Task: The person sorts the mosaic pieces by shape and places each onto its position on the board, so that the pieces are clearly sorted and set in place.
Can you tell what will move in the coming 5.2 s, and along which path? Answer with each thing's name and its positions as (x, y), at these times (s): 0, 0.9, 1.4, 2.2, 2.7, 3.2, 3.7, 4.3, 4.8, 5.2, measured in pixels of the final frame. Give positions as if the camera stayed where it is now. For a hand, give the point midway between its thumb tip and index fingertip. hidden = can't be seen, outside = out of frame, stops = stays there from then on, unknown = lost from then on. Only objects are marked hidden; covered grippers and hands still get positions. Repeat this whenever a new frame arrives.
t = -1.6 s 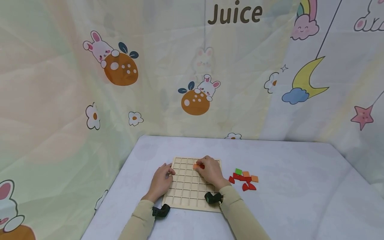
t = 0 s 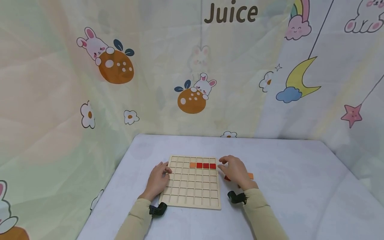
green square tile: (235, 169) (235, 169) (235, 169) (234, 166) (231, 164) (223, 163) (217, 162) (207, 161) (201, 160) (196, 161)
right hand: (221, 165) (237, 168) (240, 171) (237, 168) (234, 166) (225, 164) (218, 164) (207, 163) (201, 161) (197, 162)

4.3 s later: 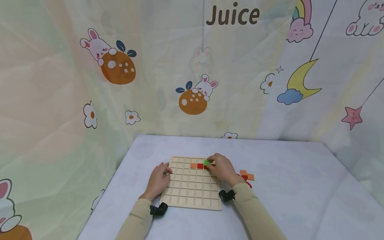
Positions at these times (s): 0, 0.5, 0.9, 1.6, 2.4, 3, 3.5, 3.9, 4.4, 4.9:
green square tile: (207, 163) (201, 161) (196, 163) (191, 163) (187, 163) stops
right hand: (208, 165) (202, 163) (197, 163) (191, 165) (188, 165) (188, 166) (189, 164) (196, 164) (206, 169) (223, 168)

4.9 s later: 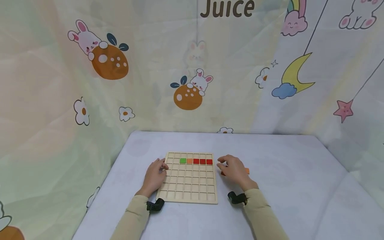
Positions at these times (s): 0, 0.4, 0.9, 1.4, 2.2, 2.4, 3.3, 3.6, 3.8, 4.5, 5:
orange square tile: (239, 167) (239, 167) (239, 167) (239, 167) (238, 165) (238, 164) (237, 162) (235, 161) (234, 160) (218, 155) (209, 156)
right hand: (219, 164) (226, 162) (238, 163) (242, 166) (242, 166) (241, 165) (239, 163) (238, 162) (236, 161) (220, 156) (210, 158)

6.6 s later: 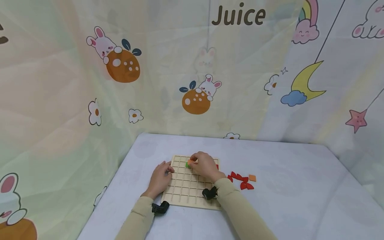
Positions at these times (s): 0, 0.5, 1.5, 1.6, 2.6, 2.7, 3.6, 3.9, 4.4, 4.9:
orange square tile: (191, 161) (187, 162) (181, 162) stops
right hand: (190, 163) (186, 163) (181, 163) (182, 163) (183, 164) (183, 164) (197, 165) (204, 166) (214, 167) (224, 166)

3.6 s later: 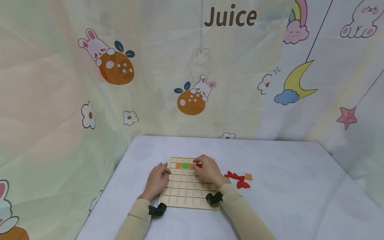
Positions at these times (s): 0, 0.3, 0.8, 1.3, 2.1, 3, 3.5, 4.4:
orange square tile: (248, 177) (248, 177) (248, 177) (248, 177) (248, 177) (248, 176) (248, 176) (244, 169)
right hand: (194, 165) (200, 167) (210, 167) (220, 166) (246, 169) (251, 176) (251, 178) (246, 172)

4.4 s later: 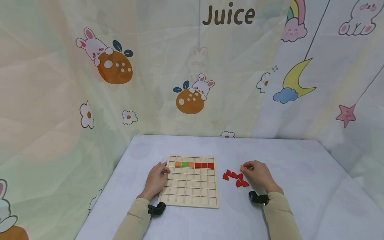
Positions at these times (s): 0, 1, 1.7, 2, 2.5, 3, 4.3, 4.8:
orange square tile: (243, 168) (219, 163) (207, 161) (202, 160) (193, 159) (184, 159) (172, 162) (171, 163)
right hand: (245, 170) (221, 164) (208, 162) (203, 161) (193, 160) (185, 160) (173, 163) (172, 164)

